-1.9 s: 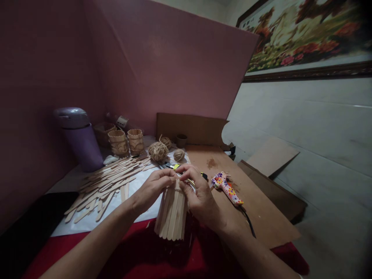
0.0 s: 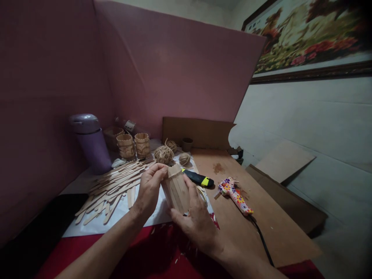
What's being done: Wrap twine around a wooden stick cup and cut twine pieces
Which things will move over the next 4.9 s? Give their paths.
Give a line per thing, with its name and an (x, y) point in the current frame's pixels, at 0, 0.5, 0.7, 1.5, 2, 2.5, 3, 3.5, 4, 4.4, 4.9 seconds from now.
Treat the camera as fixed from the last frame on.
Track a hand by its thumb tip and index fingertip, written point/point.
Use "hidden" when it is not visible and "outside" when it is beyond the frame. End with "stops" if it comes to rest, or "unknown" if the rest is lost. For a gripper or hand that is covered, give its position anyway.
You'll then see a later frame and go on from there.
wooden stick cup with twine band: (177, 191) (177, 190) (178, 189) (179, 189) (178, 197) (177, 197) (178, 195) (179, 199) (180, 198) stops
right hand: (174, 209)/(183, 175) (177, 208)/(184, 175) (177, 207)/(186, 175) (174, 206)/(189, 174) (185, 179)/(182, 177) (181, 174)/(182, 176) (210, 170)/(207, 170) (181, 176)/(183, 181) (210, 156)/(208, 157) (276, 139)/(277, 143) (202, 181)/(196, 182)

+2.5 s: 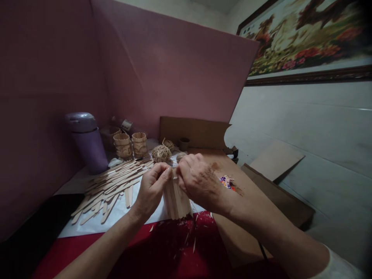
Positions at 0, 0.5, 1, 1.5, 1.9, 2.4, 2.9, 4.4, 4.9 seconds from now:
wooden stick cup with twine band: (176, 194) (177, 192) (178, 196) (179, 195) (179, 193) (178, 192) (176, 193) (150, 170) (161, 177)
left hand: (172, 170)/(173, 175) (169, 167)/(171, 173) (173, 171)/(173, 176) (172, 170)/(174, 175) (169, 166)/(169, 172) (170, 169)/(172, 174) (173, 173)/(174, 179) (157, 161)/(156, 167) (163, 169)/(163, 174)
right hand: (179, 172)/(181, 174) (208, 167)/(205, 167) (180, 174)/(181, 178) (208, 154)/(206, 155) (269, 138)/(270, 142) (200, 178)/(194, 180) (187, 170)/(178, 170) (171, 195)/(171, 197) (173, 191)/(173, 194)

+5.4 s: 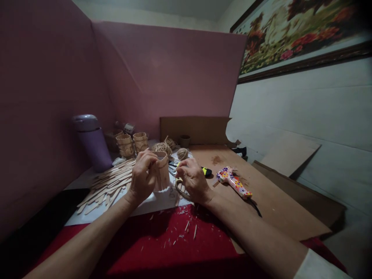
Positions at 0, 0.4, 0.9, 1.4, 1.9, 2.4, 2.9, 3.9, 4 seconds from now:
wooden stick cup with twine band: (160, 171) (159, 172) (158, 173) (158, 173) (159, 174) (166, 183) (168, 187) (166, 190) (167, 190)
left hand: (159, 164)/(160, 168) (158, 163)/(159, 168) (152, 160)/(158, 161) (148, 158)/(147, 145) (163, 179)/(167, 161) (168, 180)/(176, 168) (169, 180)/(176, 170) (176, 167)/(176, 166) (176, 167)/(176, 166)
right hand: (177, 169)/(175, 178) (177, 170)/(174, 179) (177, 170)/(175, 181) (179, 168)/(176, 173) (180, 168)/(177, 173) (183, 170)/(178, 168) (183, 166)/(179, 162) (176, 168)/(177, 175) (176, 168)/(176, 174)

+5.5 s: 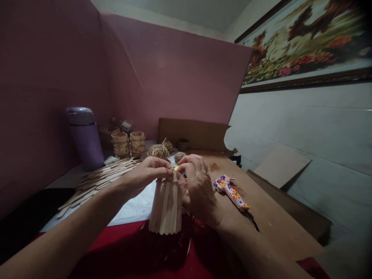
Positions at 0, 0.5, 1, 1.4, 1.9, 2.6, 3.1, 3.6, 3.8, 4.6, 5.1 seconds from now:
right hand: (179, 172)/(178, 173) (179, 176)/(177, 174) (175, 182)/(180, 178) (175, 179)/(179, 178) (182, 171)/(179, 172) (178, 174)/(180, 177) (183, 173)/(180, 176) (181, 176)/(182, 180) (184, 168)/(179, 175) (176, 176)/(180, 179) (174, 176)/(180, 178)

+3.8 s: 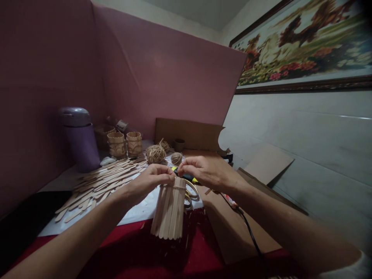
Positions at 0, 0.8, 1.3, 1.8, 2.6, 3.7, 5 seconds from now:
wooden stick cup with twine band: (170, 208) (171, 203) (172, 202) (172, 201) (172, 199) (170, 200) (154, 170)
left hand: (176, 178)/(175, 184) (178, 177)/(175, 180) (176, 177)/(173, 181) (178, 177)/(174, 180) (172, 168)/(169, 178) (166, 159)/(164, 166) (158, 170)/(150, 171)
right hand: (184, 172)/(179, 178) (176, 179)/(179, 181) (174, 179)/(179, 180) (174, 178)/(179, 180) (176, 177)/(179, 178) (174, 176)/(176, 178) (184, 163)/(181, 165)

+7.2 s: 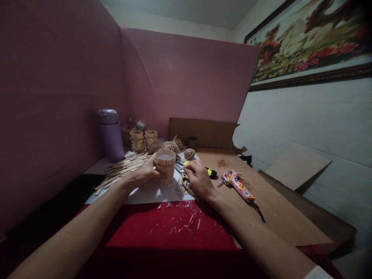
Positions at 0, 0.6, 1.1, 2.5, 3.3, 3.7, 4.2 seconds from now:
wooden stick cup with twine band: (165, 167) (164, 167) (163, 167) (175, 172) (171, 171) stops
left hand: (166, 176)/(169, 156) (167, 175)/(171, 158) (162, 164)/(168, 158) (173, 162)/(178, 154) (177, 160)/(167, 153) (177, 162)/(178, 151) (177, 164)/(173, 152)
right hand: (185, 168)/(184, 172) (185, 169)/(184, 173) (189, 163)/(186, 168) (175, 180)/(176, 161) (167, 185)/(176, 159) (177, 178)/(175, 158) (173, 180)/(172, 161)

